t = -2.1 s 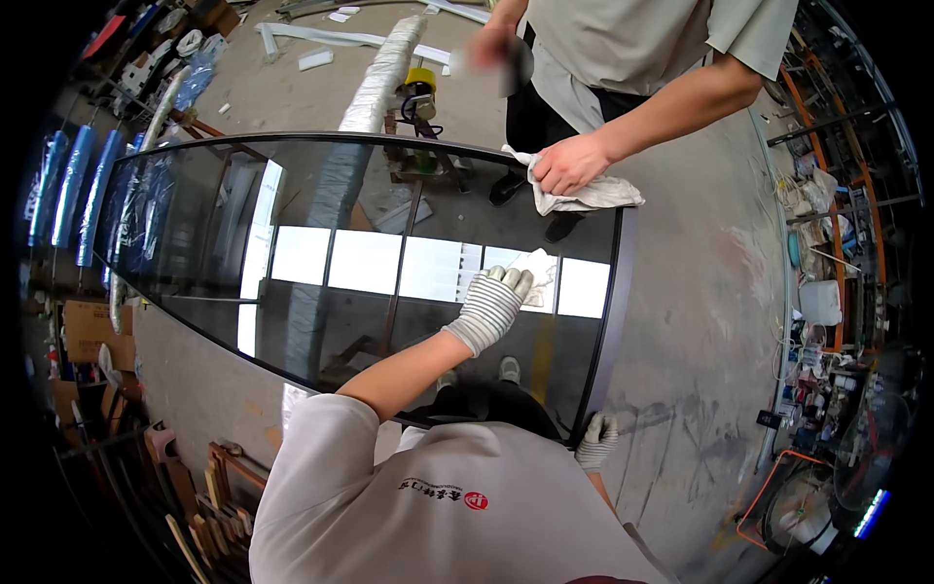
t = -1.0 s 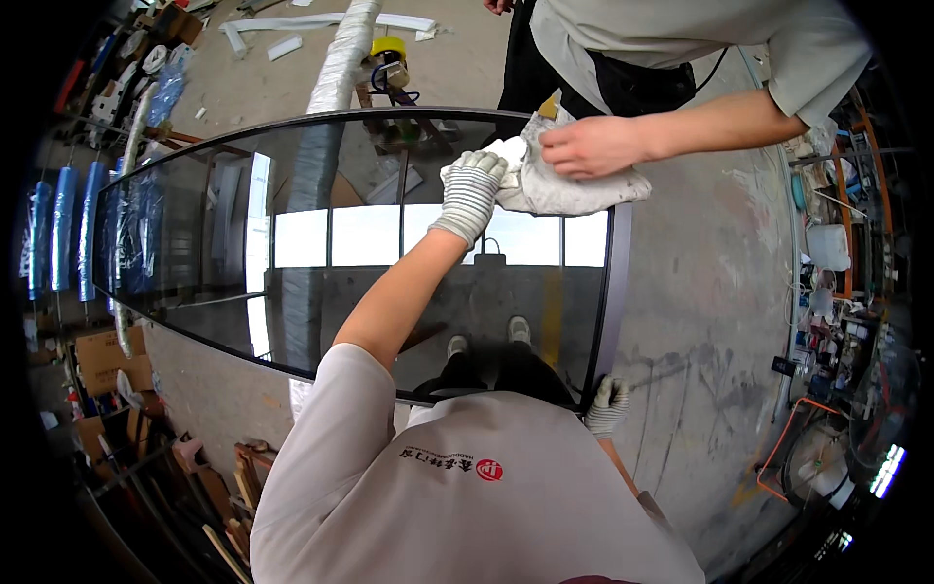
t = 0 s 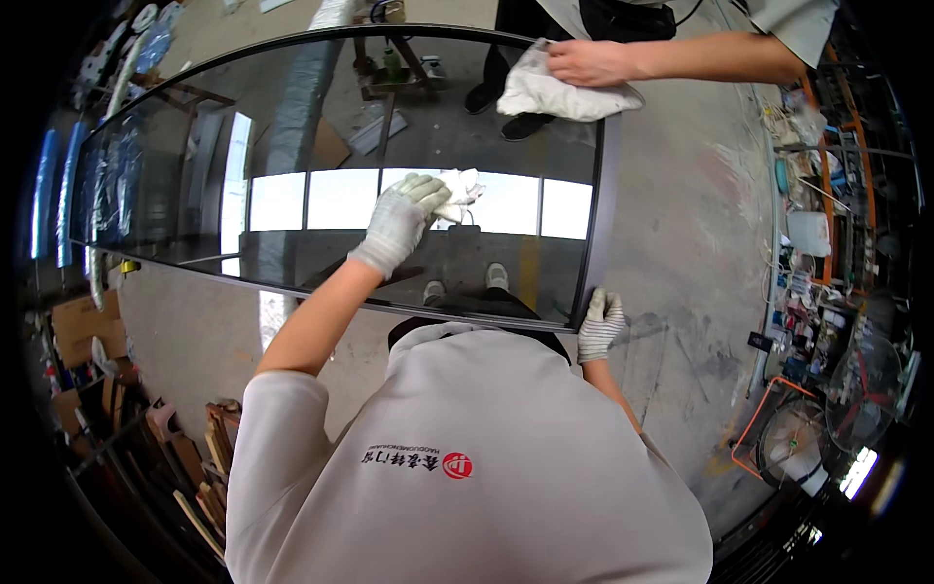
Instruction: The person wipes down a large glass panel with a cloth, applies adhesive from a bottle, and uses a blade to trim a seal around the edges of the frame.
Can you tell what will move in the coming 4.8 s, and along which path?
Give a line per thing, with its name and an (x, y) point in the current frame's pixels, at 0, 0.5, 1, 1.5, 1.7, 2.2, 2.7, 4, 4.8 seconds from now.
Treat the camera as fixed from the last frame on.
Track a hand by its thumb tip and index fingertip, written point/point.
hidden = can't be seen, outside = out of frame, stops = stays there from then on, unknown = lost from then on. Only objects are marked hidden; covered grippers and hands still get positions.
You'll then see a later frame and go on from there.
white wiping cloth: (454, 194) (453, 174) (472, 110) (561, 280) (505, 310) (416, 312) (325, 452) (174, 368) (133, 359)
left hand: (434, 214)/(448, 192) (429, 191)/(443, 181) (457, 124)/(461, 116) (553, 294)/(558, 285) (489, 319)/(488, 312) (402, 319)/(406, 316) (313, 452)/(320, 444) (167, 368)/(175, 365) (128, 362)/(133, 359)
right hand: (598, 288)/(594, 302) (596, 288)/(593, 306) (592, 292)/(592, 310) (590, 290)/(588, 302) (603, 281)/(601, 293) (584, 299)/(586, 307) (372, 418)/(378, 414) (279, 384)/(290, 381) (116, 298)/(120, 289)

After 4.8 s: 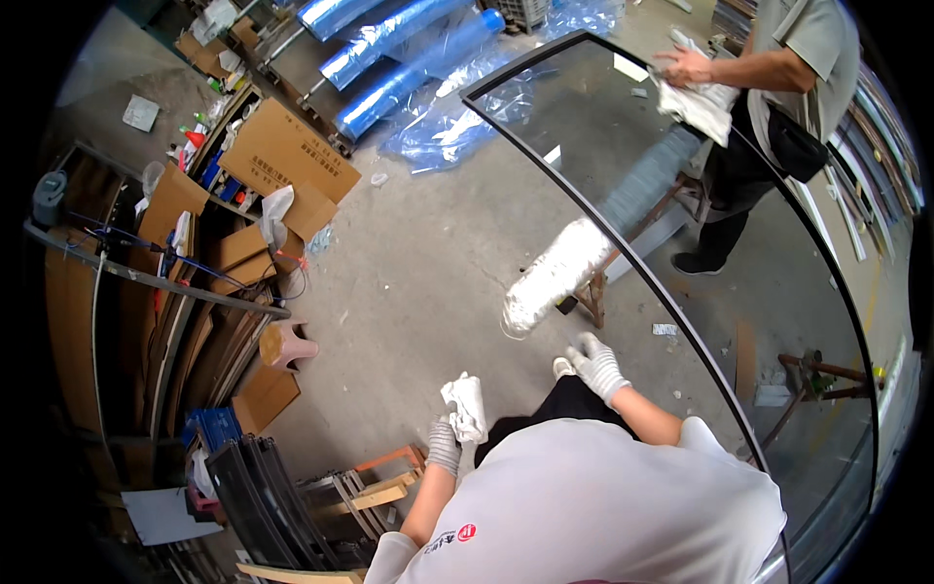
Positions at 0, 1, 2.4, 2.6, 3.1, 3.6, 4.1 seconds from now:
white wiping cloth: (466, 407) (407, 234) (475, 90) (467, 108) (534, 138) (529, 156) (550, 157)
metal blade with green strap: hidden (505, 290) (525, 193) hidden hidden hidden hidden
left hand: (449, 401)/(458, 402) (400, 218)/(410, 226) (465, 69)/(480, 82) (482, 79)/(487, 99) (481, 91)/(484, 98) (474, 69)/(476, 78) (465, 73)/(468, 80)
right hand: (570, 350)/(579, 339) (502, 293)/(496, 294) (510, 192)/(527, 194) (460, 96)/(489, 86) (518, 126)/(536, 114) (520, 142)/(524, 138) (539, 138)/(547, 137)

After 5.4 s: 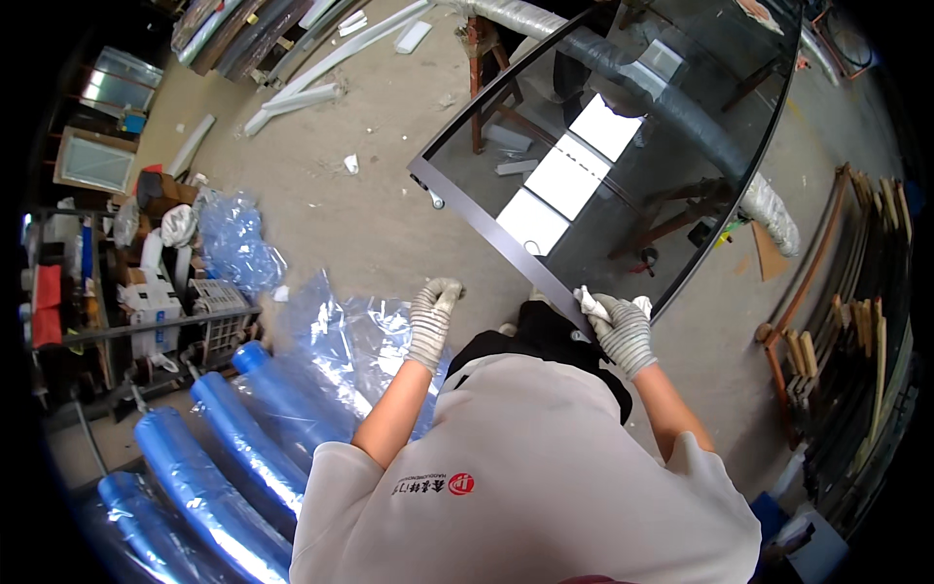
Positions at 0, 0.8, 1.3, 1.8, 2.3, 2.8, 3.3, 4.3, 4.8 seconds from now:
white wiping cloth: (601, 307) (620, 225) stops
white marker pen: hidden hidden hidden hidden (727, 253) (524, 193) (516, 129) (494, 143) (486, 141)
metal blade with green strap: (460, 292) (652, 304) (731, 308) (707, 234) hidden hidden hidden hidden hidden
left hand: (455, 285)/(458, 286) (455, 105)/(459, 112) (520, 232)/(549, 190) (544, 251)/(567, 207) (580, 242)/(581, 174) (496, 214)/(489, 214) (414, 142)/(413, 175) (423, 166)/(419, 191) (424, 175)/(423, 195)
right hand: (591, 319)/(589, 304) (611, 294)/(632, 277) (728, 292)/(730, 296) (734, 220)/(735, 226) (753, 280)/(742, 280) (518, 173)/(513, 187) (509, 115)/(503, 122) (479, 130)/(485, 129) (486, 124)/(481, 122)

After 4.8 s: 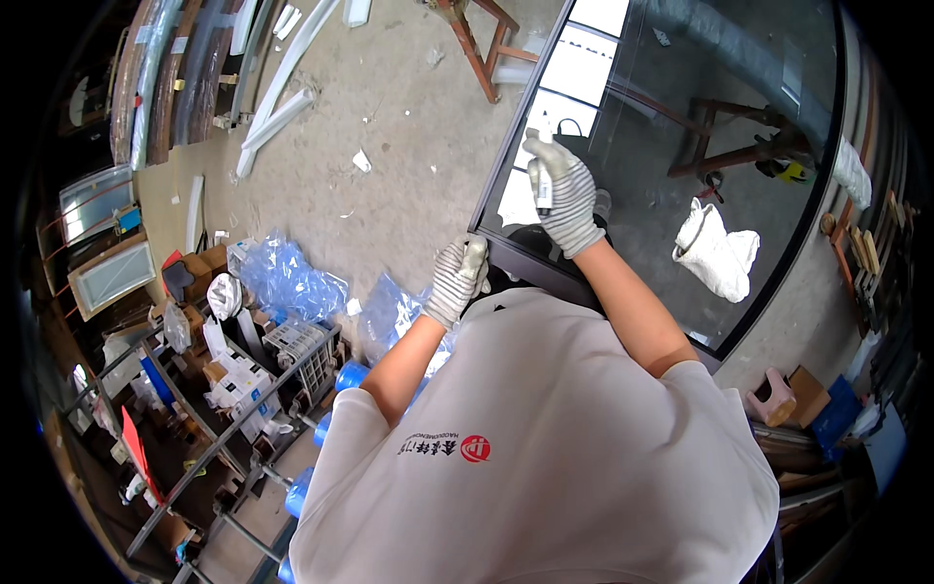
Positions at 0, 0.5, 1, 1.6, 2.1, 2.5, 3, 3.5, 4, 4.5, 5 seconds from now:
white wiping cloth: (715, 251) (715, 251) (715, 251) (715, 251) (715, 251) (715, 251) (715, 251) (693, 243) (630, 271) (468, 171) (464, 164)
large framed glass panel: (693, 109) (693, 109) (693, 109) (693, 109) (693, 109) (693, 109) (693, 109) (693, 109) (784, 23) (752, 6) (762, 43)
white marker pen: (541, 178) (543, 246) (624, 274) (783, 280) (805, 169) (806, 169) (807, 166) (808, 162) hidden hidden hidden
left hand: (480, 239)/(485, 254) (463, 240)/(464, 236) (583, 264)/(605, 236) (729, 285)/(769, 263) (633, 276)/(641, 232) (652, 278)/(668, 241) (653, 294)/(673, 259) (668, 267)/(694, 233) (621, 286)/(623, 262) (482, 183)/(461, 166) (491, 175)/(482, 165)
right hand: (533, 157)/(524, 152) (519, 235)/(519, 212) (606, 271)/(601, 251) (793, 272)/(777, 265) (806, 156)/(806, 157) (809, 166)/(808, 167) (813, 172)/(812, 172) (772, 195)/(780, 184) (717, 308)/(701, 302) (729, 306)/(711, 310) (736, 317)/(717, 312)

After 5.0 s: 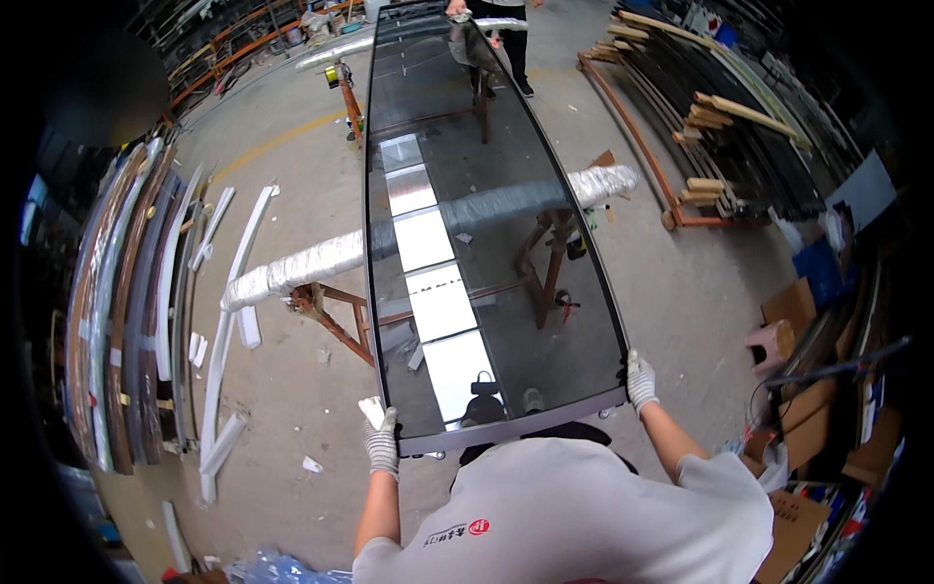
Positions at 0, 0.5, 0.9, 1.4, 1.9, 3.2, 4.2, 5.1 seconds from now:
white wiping cloth: (372, 412) (366, 413) (366, 415) (366, 415) (366, 414) (371, 409) (360, 417) (498, 398)
large framed glass panel: (467, 197) (479, 188) (472, 182) (470, 188) (467, 182) (471, 180) (458, 175) (541, 158)
left hand: (393, 410)/(385, 408) (373, 403)/(381, 407) (372, 410)/(380, 412) (370, 408)/(381, 413) (374, 408)/(382, 410) (376, 402)/(390, 404) (369, 411)/(382, 408) (502, 388)/(512, 393)
right hand: (632, 351)/(622, 365) (634, 352)/(620, 367) (633, 353)/(620, 369) (635, 352)/(622, 366) (632, 350)/(620, 365) (615, 347)/(612, 372) (614, 358)/(613, 375) (803, 323)/(794, 308)

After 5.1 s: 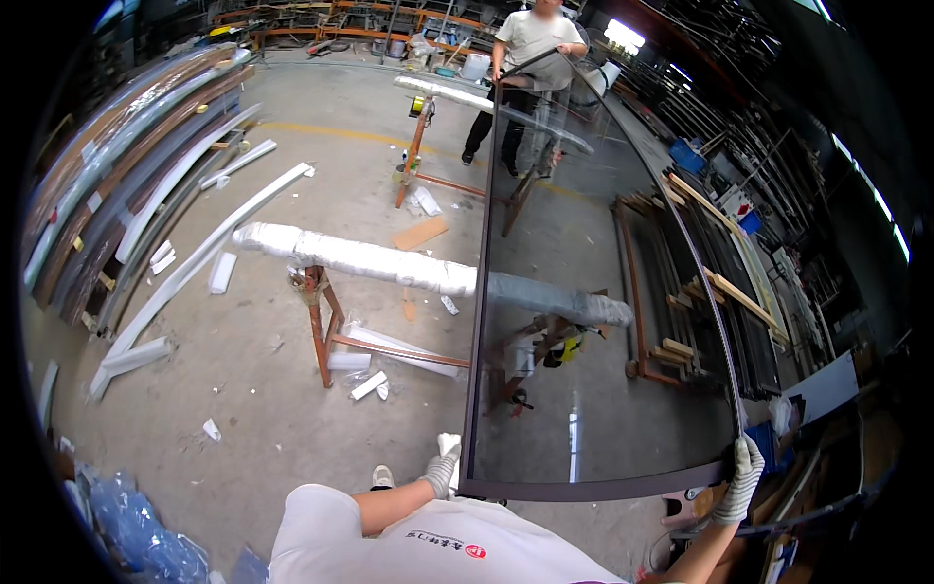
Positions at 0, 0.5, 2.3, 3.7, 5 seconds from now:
white wiping cloth: (450, 450) (494, 426) (360, 495) (659, 425) (698, 479)
large framed glass panel: (591, 270) (624, 316) (560, 308) (835, 412) (835, 412)
left hand: (458, 443)/(462, 451) (493, 434)/(502, 418) (342, 473)/(356, 456) (661, 434)/(658, 416) (703, 482)/(695, 470)
right hand: (742, 444)/(736, 436) (739, 479)/(758, 417) (563, 462)/(538, 468) (727, 547)/(725, 550) (828, 459)/(824, 463)

